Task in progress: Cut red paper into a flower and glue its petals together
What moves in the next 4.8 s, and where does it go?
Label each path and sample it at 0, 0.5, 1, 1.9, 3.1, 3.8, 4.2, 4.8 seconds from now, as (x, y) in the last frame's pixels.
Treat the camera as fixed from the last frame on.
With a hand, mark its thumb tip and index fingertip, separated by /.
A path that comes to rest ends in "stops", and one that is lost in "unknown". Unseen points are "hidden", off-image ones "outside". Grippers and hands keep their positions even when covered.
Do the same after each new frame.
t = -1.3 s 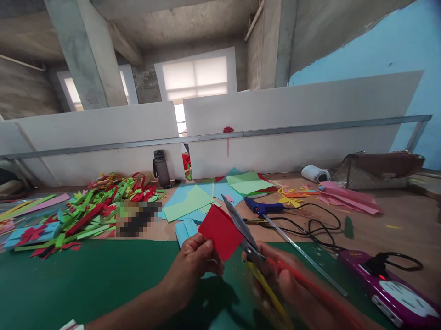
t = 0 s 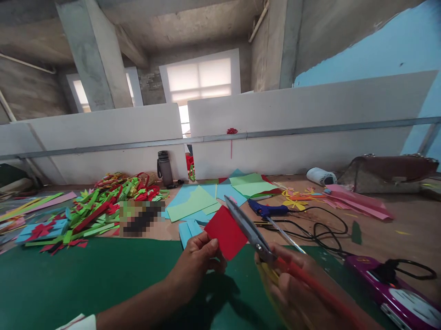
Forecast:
folded red paper square: (226, 233) (250, 275) (240, 228) (202, 223) (200, 217) (233, 235) (239, 241) (244, 238)
scissors with red and yellow handles: (264, 251) (242, 216) (260, 202) hidden (250, 249) (263, 228) (262, 226) (261, 223)
left hand: (218, 237)/(224, 246) (234, 264)/(233, 274) (243, 244)/(245, 245) (200, 226)/(200, 228) (196, 225)/(195, 223) (220, 238)/(220, 242) (230, 252)/(228, 253) (233, 261)/(229, 247)
right hand: (277, 270)/(258, 264) (242, 245)/(231, 205) (244, 214)/(253, 202) unknown

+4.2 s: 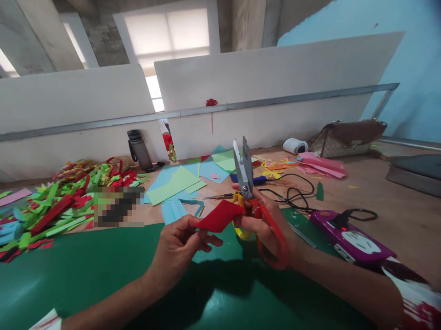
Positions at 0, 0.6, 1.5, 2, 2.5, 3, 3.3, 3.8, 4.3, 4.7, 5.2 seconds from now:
left hand: (211, 229)/(210, 230) (214, 237)/(210, 224) (215, 231)/(215, 231) (211, 229)/(224, 228) (215, 229)/(212, 235) (216, 233)/(215, 224) (211, 226)/(212, 227) (211, 227)/(213, 230) (212, 224)/(210, 227) (216, 226)/(211, 223) (218, 226)/(216, 217)

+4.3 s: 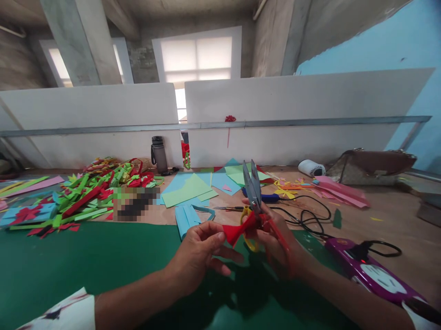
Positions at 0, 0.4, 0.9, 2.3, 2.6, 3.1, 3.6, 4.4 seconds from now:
folded red paper square: (238, 230) (240, 228) (237, 225) (206, 196) (207, 199) (205, 199) (209, 208) (204, 205)
scissors with red and yellow handles: (255, 205) (259, 206) (259, 206) hidden (243, 233) (244, 237) stops
left hand: (229, 231)/(225, 234) (232, 233)/(226, 230) (234, 234)/(231, 225) (195, 203)/(196, 201) (196, 199)/(194, 195) (200, 205)/(187, 187) (205, 209)/(207, 205) (202, 207)/(204, 209)
right hand: (247, 229)/(243, 201) (248, 225)/(245, 200) (240, 223)/(243, 196) unknown

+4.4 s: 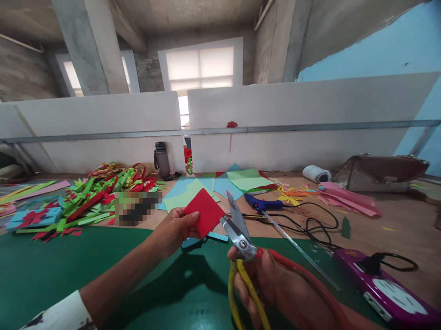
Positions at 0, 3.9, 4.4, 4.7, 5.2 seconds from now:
folded red paper square: (204, 212) (214, 225) (220, 232) (219, 233) (213, 221)
scissors with red and yellow handles: (245, 248) hidden hidden hidden (248, 208)
left hand: (202, 214)/(204, 216) (211, 229)/(209, 241) (217, 235)/(216, 248) (217, 236)/(218, 247) (214, 225)/(209, 231)

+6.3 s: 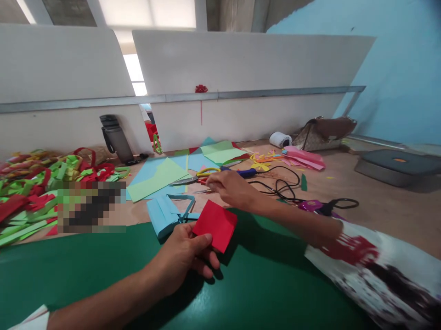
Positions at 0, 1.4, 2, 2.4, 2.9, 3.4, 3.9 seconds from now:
folded red paper square: (216, 225) (225, 229) (228, 219) (225, 220) (223, 207) (222, 207) (227, 203)
left hand: (218, 233)/(218, 238) (225, 238)/(222, 224) (222, 227)/(217, 224) (217, 225)/(211, 216) (208, 199)/(211, 209) (202, 196)/(205, 203) (226, 227)/(228, 201)
right hand: (209, 184)/(208, 190) (229, 211)/(226, 217) (228, 203)/(228, 207) (227, 205)/(223, 209) (233, 192)/(233, 192) (232, 203)/(230, 186) (241, 198)/(239, 175)

